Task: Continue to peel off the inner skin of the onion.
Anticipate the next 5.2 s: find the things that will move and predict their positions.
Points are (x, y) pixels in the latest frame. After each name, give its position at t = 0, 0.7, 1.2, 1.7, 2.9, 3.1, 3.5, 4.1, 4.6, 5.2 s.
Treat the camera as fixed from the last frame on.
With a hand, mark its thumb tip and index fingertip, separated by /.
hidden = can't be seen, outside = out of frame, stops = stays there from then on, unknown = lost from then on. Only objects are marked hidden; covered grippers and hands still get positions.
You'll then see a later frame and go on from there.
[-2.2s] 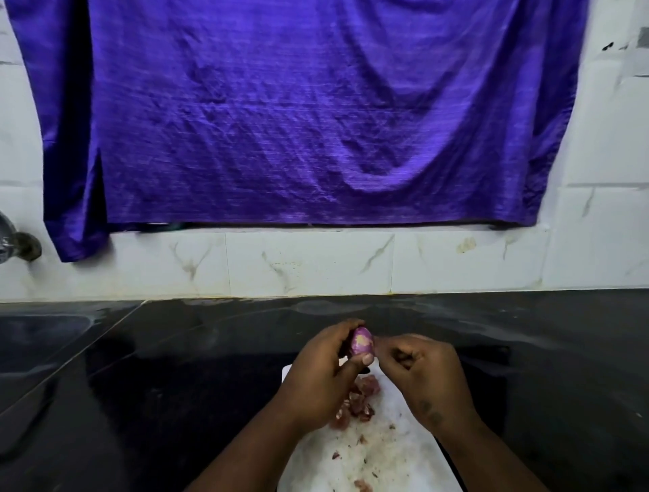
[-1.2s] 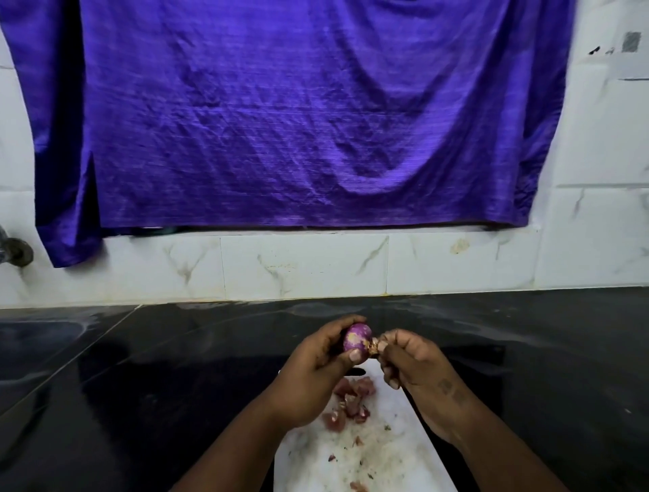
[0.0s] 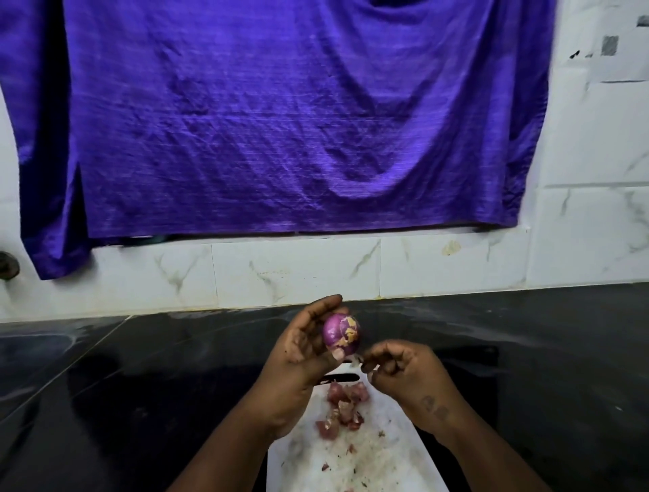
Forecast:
small purple onion: (342, 334) (349, 359) (351, 360) (353, 360) (357, 370) (358, 370) (361, 361) (365, 358) (375, 353) (369, 353)
left hand: (347, 359)/(340, 305) (356, 385)/(350, 345) (359, 382)/(351, 345) (361, 383)/(354, 346) (376, 392)/(351, 355) (373, 390)/(350, 358) (372, 376)/(358, 337) (374, 369)/(349, 355) (370, 366)/(348, 367) (344, 339)/(339, 357)
right hand: (368, 374)/(360, 364) (366, 359)/(367, 346) (377, 350)/(369, 347) (372, 353)/(370, 355) (365, 351)/(350, 348) (366, 351)/(351, 349) (371, 345)/(354, 343) (376, 342)/(356, 340) (386, 338)/(362, 336) (371, 356)/(368, 328)

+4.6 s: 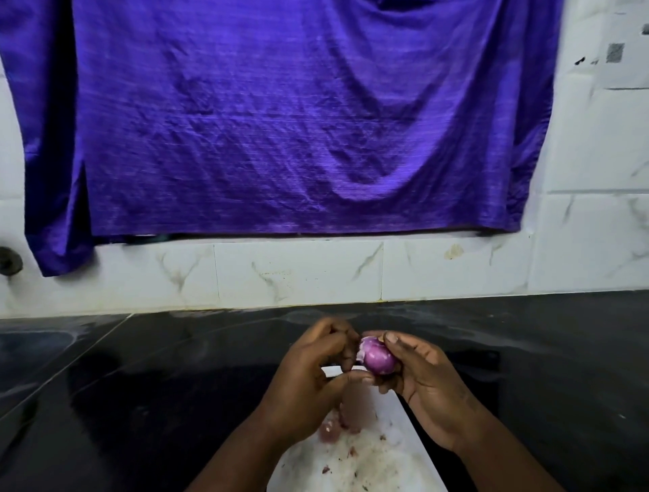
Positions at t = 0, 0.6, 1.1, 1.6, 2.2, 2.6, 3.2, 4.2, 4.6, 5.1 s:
left hand: (373, 369)/(350, 369) (347, 342)/(342, 359) (357, 358)/(353, 358) (357, 358)/(351, 361) (352, 353)/(350, 365) (341, 347)/(338, 365) (378, 372)/(372, 344) (379, 370)/(365, 349) (384, 374)/(364, 367) (366, 353)/(363, 349)
right hand: (389, 341)/(365, 339) (374, 359)/(371, 331) (365, 373)/(366, 334) (364, 371)/(366, 338) (361, 374)/(367, 338) (379, 355)/(376, 321) (390, 339)/(363, 334) (387, 337)/(360, 340) (383, 338)/(357, 345) (392, 330)/(358, 341)

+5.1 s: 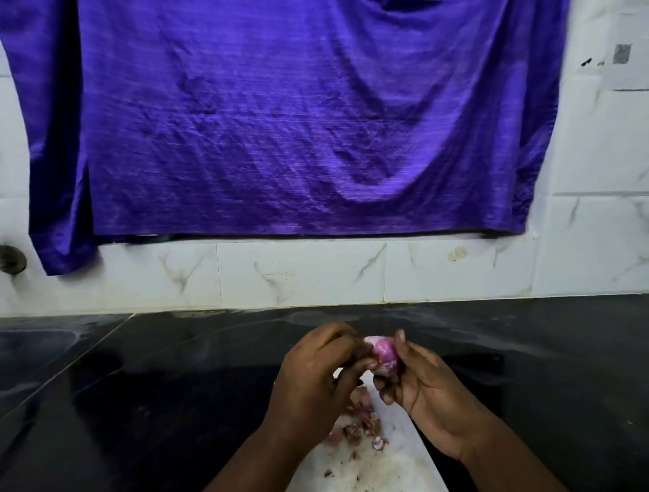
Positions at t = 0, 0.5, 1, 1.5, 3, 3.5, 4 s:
small purple onion: (382, 355) (383, 346) (370, 353) (367, 361) (379, 360) (393, 342) (369, 352)
left hand: (370, 355)/(366, 351) (355, 375)/(368, 368) (377, 376)/(370, 343) (378, 386)/(361, 362) (367, 380)/(361, 377) (367, 396)/(370, 383) (381, 371)/(366, 345)
right hand: (395, 332)/(361, 343) (389, 344)/(374, 329) (374, 365)/(365, 330) (373, 369)/(362, 339) (385, 346)/(369, 344) (408, 332)/(384, 325) (380, 360)/(371, 334)

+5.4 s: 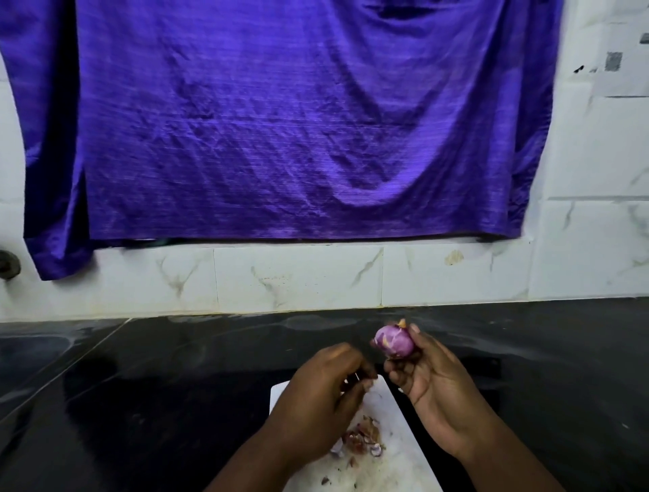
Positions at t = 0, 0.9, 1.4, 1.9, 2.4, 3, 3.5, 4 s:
small purple onion: (393, 341) (377, 357) (400, 337) (379, 347) (372, 354) (381, 350) (369, 355) (367, 358)
left hand: (368, 381)/(374, 382) (370, 364)/(360, 364) (378, 392)/(365, 391) (370, 364)/(366, 329) (362, 370)/(359, 360) (357, 389)/(365, 383) (373, 378)/(363, 345) (359, 377)/(363, 347)
right hand: (409, 333)/(386, 329) (387, 344)/(365, 343) (419, 324)/(386, 330) (393, 342)/(364, 331) (385, 351)/(362, 337) (387, 354)/(379, 331) (372, 372)/(367, 331) (367, 379)/(367, 335)

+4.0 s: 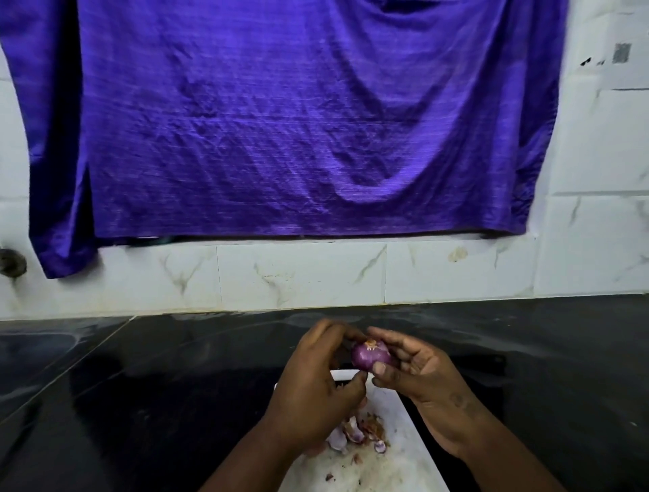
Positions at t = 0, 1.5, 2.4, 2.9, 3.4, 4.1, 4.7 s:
small purple onion: (371, 355) (380, 357) (376, 371) (383, 359) (380, 358) (382, 364) (381, 356)
left hand: (363, 374)/(367, 344) (375, 372)/(365, 352) (374, 385)/(362, 376) (377, 377)/(369, 375) (379, 383)/(381, 337) (373, 378)/(360, 376) (366, 375)/(369, 349)
right hand: (371, 375)/(370, 332) (372, 371)/(375, 341) (373, 361)/(366, 344) (391, 346)/(382, 343) (386, 350)/(389, 355) (382, 350)/(390, 360) (388, 344)/(392, 353)

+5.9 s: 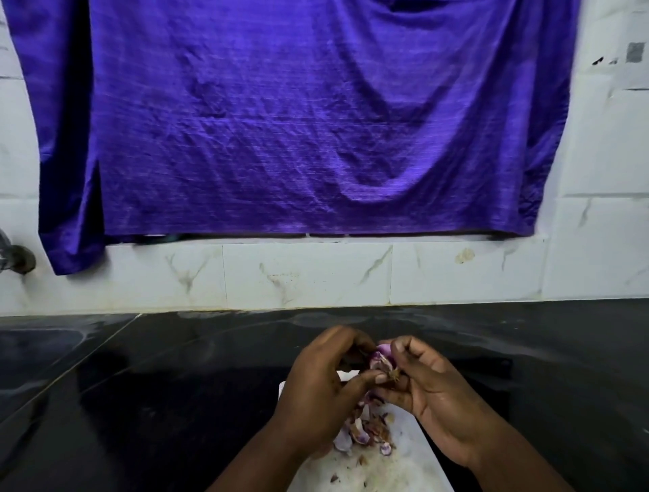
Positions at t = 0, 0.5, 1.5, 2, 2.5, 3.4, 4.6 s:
small purple onion: (384, 360) (382, 367) (388, 364) (390, 356) (380, 352) (390, 345) (385, 351)
left hand: (382, 374)/(374, 356) (376, 379)/(367, 370) (371, 378)/(372, 366) (375, 367)/(368, 349) (375, 367)/(368, 350) (387, 386)/(383, 383) (365, 359)/(368, 360)
right hand: (392, 347)/(375, 348) (387, 352)/(372, 357) (400, 342)/(372, 347) (403, 343)/(390, 343) (392, 352)/(386, 341) (388, 353)/(395, 336) (384, 356)/(383, 329)

